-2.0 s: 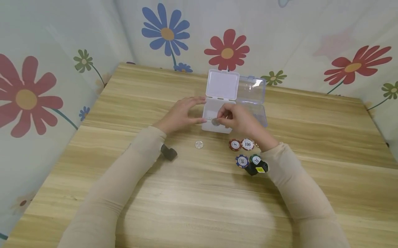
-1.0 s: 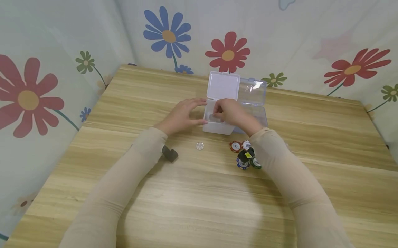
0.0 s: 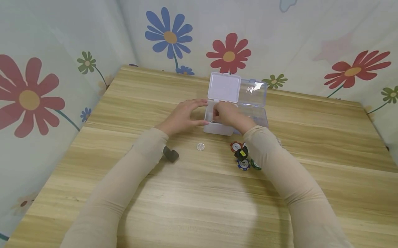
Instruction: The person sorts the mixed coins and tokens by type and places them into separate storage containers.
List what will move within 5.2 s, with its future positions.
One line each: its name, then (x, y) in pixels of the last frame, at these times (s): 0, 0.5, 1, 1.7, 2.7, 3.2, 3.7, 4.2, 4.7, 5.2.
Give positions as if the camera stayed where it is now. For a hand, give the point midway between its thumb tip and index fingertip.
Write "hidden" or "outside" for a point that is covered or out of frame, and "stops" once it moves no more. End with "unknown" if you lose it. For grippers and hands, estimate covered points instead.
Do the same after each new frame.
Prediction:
right hand: (212, 119) (210, 118) (210, 117) (209, 119) (201, 141) (198, 143) stops

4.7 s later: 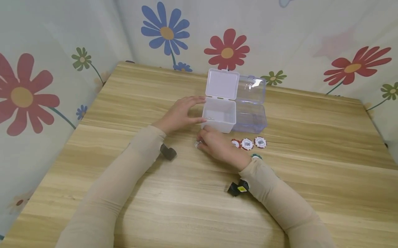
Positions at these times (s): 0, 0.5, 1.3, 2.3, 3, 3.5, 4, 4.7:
silver coin: (198, 144) (199, 144) hidden hidden (214, 117) (214, 114) (215, 116) hidden
right hand: (195, 143) (195, 142) (196, 141) (202, 135) (211, 117) (212, 113) (213, 114) (216, 116)

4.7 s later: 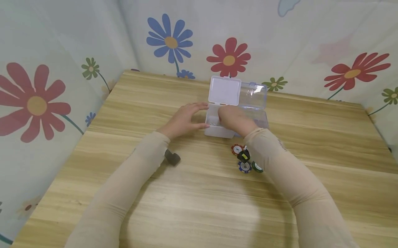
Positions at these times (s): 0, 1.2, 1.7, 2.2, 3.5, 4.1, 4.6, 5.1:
right hand: (219, 121) (213, 119) (214, 116) (225, 114) (256, 116) (255, 119) stops

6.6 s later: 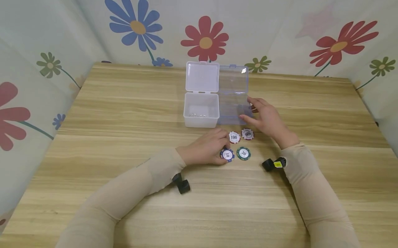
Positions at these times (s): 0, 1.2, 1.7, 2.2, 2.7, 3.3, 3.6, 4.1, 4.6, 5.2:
blue 10 poker chip: (228, 154) (225, 142) (225, 126) (227, 113) (230, 107) (229, 109) (226, 117) stops
left hand: (223, 154) (221, 141) (220, 126) (222, 114) (224, 108) (224, 110) (224, 109) (229, 109) (233, 123) (223, 132)

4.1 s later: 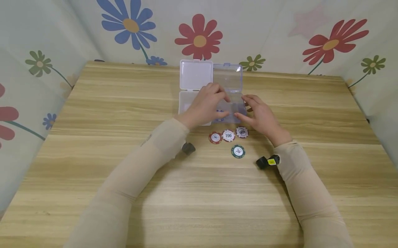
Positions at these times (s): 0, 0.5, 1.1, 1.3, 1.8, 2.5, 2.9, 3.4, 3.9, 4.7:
red 5 poker chip: (215, 138) (215, 138) (215, 138) (215, 138) (216, 138) (216, 139) (216, 140) (217, 142) (219, 138) (216, 123)
left hand: (224, 108) (228, 122) (218, 131) (216, 134) (212, 137) (210, 140) (210, 141) (212, 143) (214, 139) (210, 124)

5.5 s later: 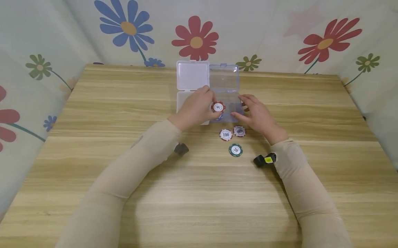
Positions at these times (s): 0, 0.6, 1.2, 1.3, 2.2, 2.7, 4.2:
red 5 poker chip: (218, 107) (225, 102) (227, 104) (227, 105) (224, 112) stops
left hand: (212, 109) (218, 105) (221, 107) (221, 107) (223, 104) (223, 106) (234, 142)

